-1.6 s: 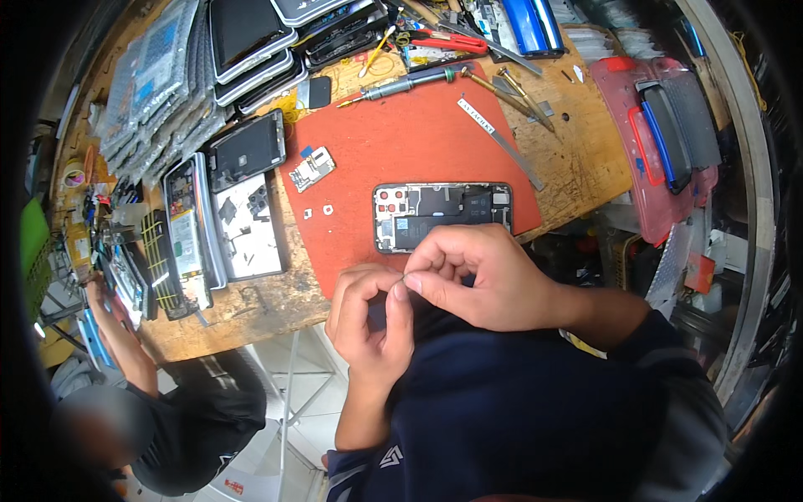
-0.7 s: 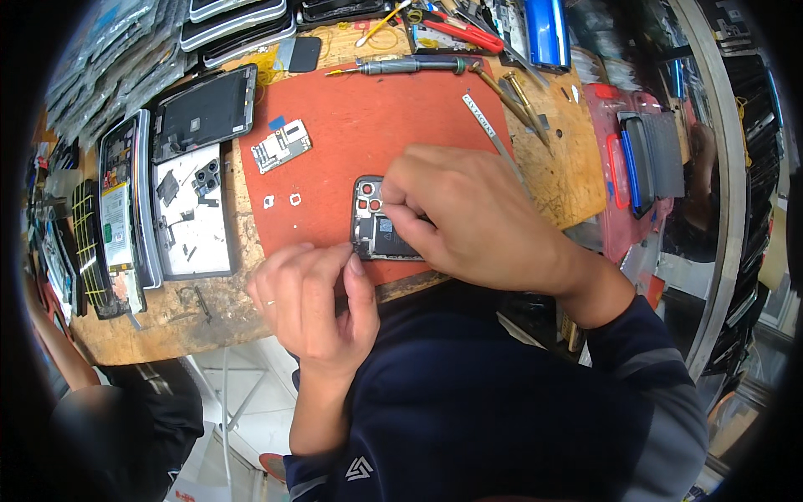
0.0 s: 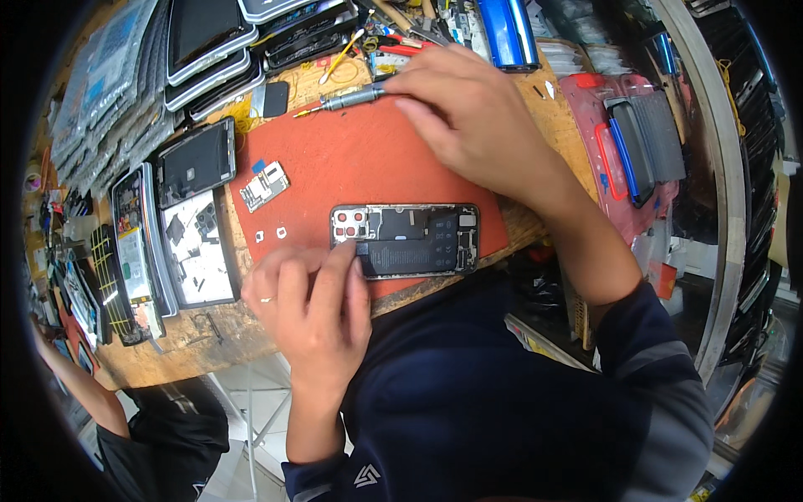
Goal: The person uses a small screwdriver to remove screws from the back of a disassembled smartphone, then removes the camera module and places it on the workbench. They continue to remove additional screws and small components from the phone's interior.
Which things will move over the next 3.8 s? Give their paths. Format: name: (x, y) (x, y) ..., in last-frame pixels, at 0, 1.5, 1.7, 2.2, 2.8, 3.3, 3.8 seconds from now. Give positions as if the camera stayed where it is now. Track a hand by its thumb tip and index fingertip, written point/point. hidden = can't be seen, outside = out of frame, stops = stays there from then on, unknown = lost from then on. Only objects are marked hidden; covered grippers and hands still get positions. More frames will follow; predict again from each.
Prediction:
brass screwdriver: hidden (412, 188) (411, 190) (412, 193) (410, 203) (410, 209) (407, 213)
silver screwdriver with green cap: (364, 95) (365, 137) stops
left hand: (348, 267)/(346, 247) (343, 275)/(336, 259) stops
right hand: (406, 104)/(407, 96) (385, 221)/(382, 202) (389, 224)/(384, 203) (390, 226)/(380, 207) (390, 231)/(381, 212) (389, 230)/(379, 213) (390, 233)/(379, 220)

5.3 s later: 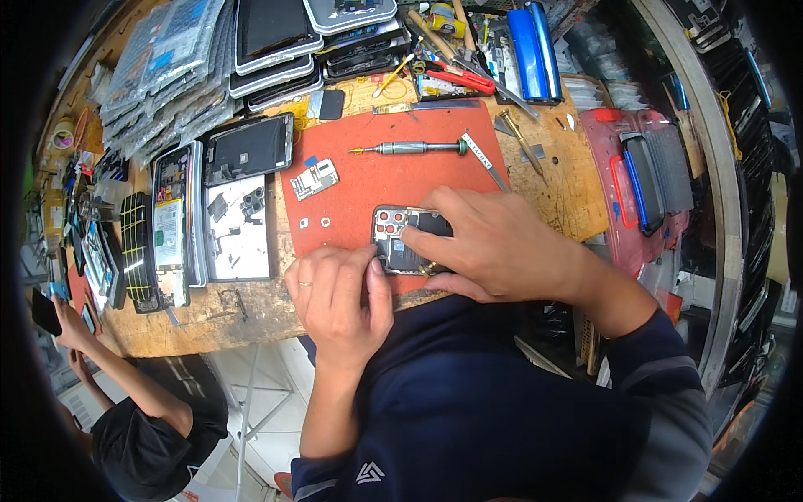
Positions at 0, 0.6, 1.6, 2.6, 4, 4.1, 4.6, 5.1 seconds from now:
black smartphone housing: (429, 236) (441, 208) (440, 213) (442, 222) (420, 241) (418, 243) (430, 208) (436, 218)
brass screwdriver: (428, 267) (476, 152) hidden hidden (437, 182) (435, 183) (452, 173) (471, 162)
left hand: (369, 265)/(367, 252) (335, 258)/(334, 244) (371, 208)/(341, 159) (374, 220)/(341, 166) (331, 205)/(327, 199) (330, 203)/(323, 201) (309, 229)/(304, 210) (350, 279)/(347, 267)
right hand: (438, 283)/(413, 238) (494, 221)/(404, 177) (508, 171)/(403, 191) (514, 182)/(397, 194) (464, 220)/(376, 212) (457, 222)/(369, 213) (482, 181)/(378, 174) (464, 221)/(397, 181)

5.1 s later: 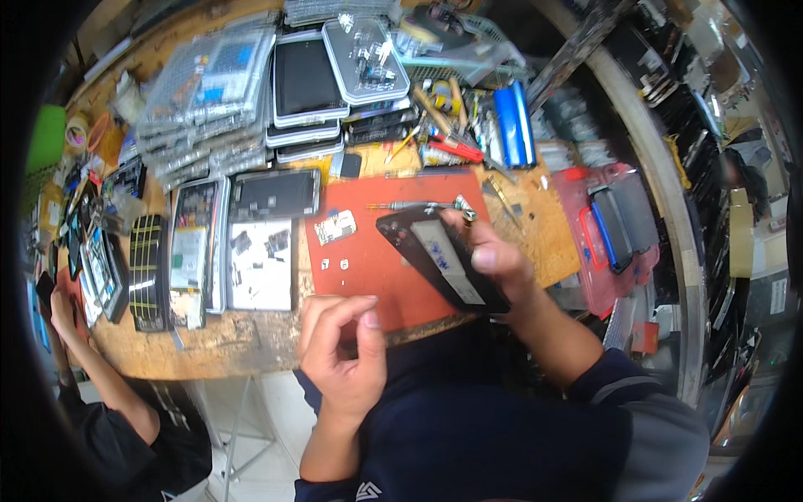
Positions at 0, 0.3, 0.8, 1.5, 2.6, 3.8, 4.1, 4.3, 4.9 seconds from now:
black smartphone housing: (442, 260) (415, 298) (422, 294) stops
brass screwdriver: (468, 216) (415, 314) (475, 228) (433, 260) (435, 265) stops
left hand: (368, 310)/(366, 300) (343, 341)/(340, 330) (380, 331)/(381, 312) stops
right hand: (464, 260)/(409, 232) (426, 332)/(406, 291) (451, 231)/(449, 229) (408, 282)/(409, 269) (407, 289)/(409, 274) stops

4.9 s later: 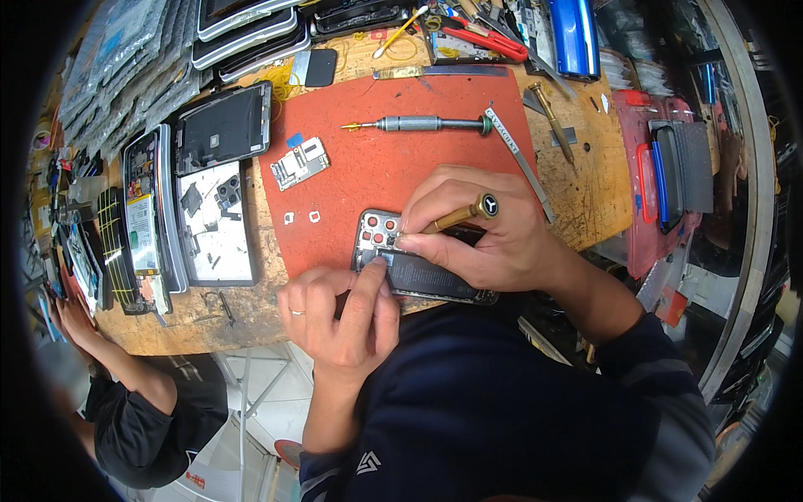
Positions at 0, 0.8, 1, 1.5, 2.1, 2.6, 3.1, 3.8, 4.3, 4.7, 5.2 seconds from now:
brass screwdriver: (453, 218) (449, 200) (488, 153) (501, 167) (494, 176) (493, 162) (494, 162) (497, 165) (496, 165) (491, 166) (498, 167)
left hand: (380, 287)/(377, 263) (376, 282)/(378, 259) (366, 281)/(368, 263) (281, 222)/(279, 213) (291, 255)/(289, 248) (223, 289)/(217, 287) (200, 313)/(198, 312) (204, 301)/(200, 301) (196, 259)/(189, 250) (186, 255)/(180, 247) (235, 268)/(234, 264)
right hand: (409, 246)/(413, 232) (409, 229)/(414, 220) (453, 172)/(446, 159) (502, 175)/(493, 159) (500, 179)/(494, 161) (489, 174)/(489, 156) (493, 171)/(488, 154) (495, 169)/(491, 154) (492, 171)/(490, 154) (491, 173)/(487, 155) (378, 151)/(364, 101)

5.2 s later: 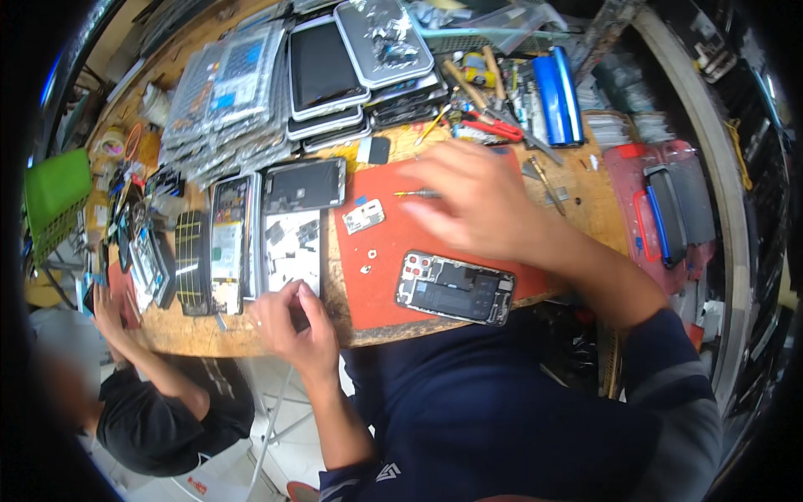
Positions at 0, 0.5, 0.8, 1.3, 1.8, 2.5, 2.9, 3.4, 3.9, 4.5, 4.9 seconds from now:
black phone display panel: (304, 186) (308, 176) (325, 153) (365, 181) (319, 184) (304, 186) stops
small flex cable with flash module: hidden hidden (283, 188) hidden hidden (360, 274) (365, 286) (356, 282) (368, 257) (362, 257) (371, 274)
left hand: (301, 290)/(301, 287) (311, 294)/(307, 293) (314, 287)/(310, 286) (292, 176)/(287, 173) (244, 204)/(242, 206) (355, 278)/(354, 265) (351, 284)/(343, 273) (349, 287)/(337, 287) (370, 322)/(354, 321) (360, 270)/(312, 228) (345, 266)/(309, 226)
right hand: (418, 212)/(408, 176) (335, 199)/(337, 158) (370, 160)/(374, 128) (416, 201)/(400, 153) (348, 204)/(338, 163) (368, 271)/(354, 258) (375, 281)/(372, 274) (369, 289)/(373, 279) (372, 236)/(370, 226) (363, 250)/(354, 232) (391, 276)/(390, 278)

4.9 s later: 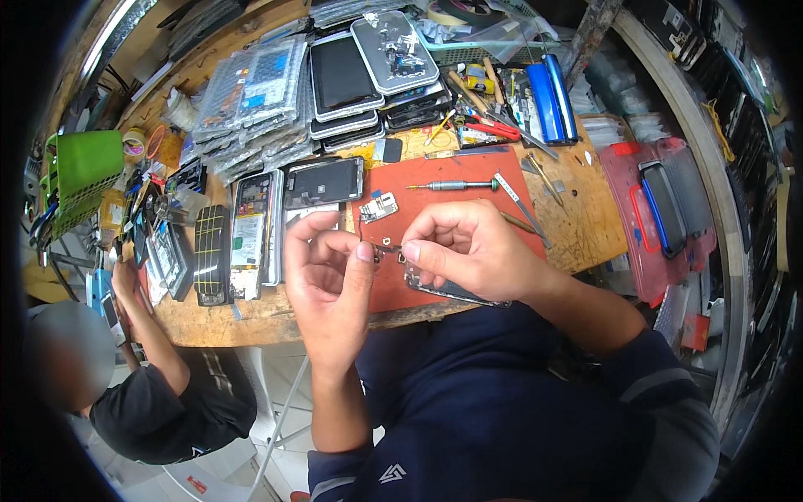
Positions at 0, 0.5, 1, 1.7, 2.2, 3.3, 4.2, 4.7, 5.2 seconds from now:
black smartphone housing: (454, 289) (454, 289) (467, 269) (434, 272) stops
small flex cable with flash module: (386, 251) (409, 247) (431, 267) (434, 262) (428, 264) stops
left hand: (363, 242)/(332, 208) (406, 257)/(371, 214) (418, 279)/(404, 211) (383, 279)/(384, 269) (411, 289)/(412, 268) (408, 290)/(411, 263) (405, 298)/(413, 263) (403, 301)/(414, 262) (388, 293)/(409, 262)
right hand: (404, 252)/(403, 256) (422, 269)/(415, 265) (466, 263)/(472, 241) (449, 263)/(456, 268) (445, 261)/(454, 267) (439, 264)/(451, 266) (442, 267)/(455, 269) (442, 267)/(455, 269) (441, 274)/(459, 272)

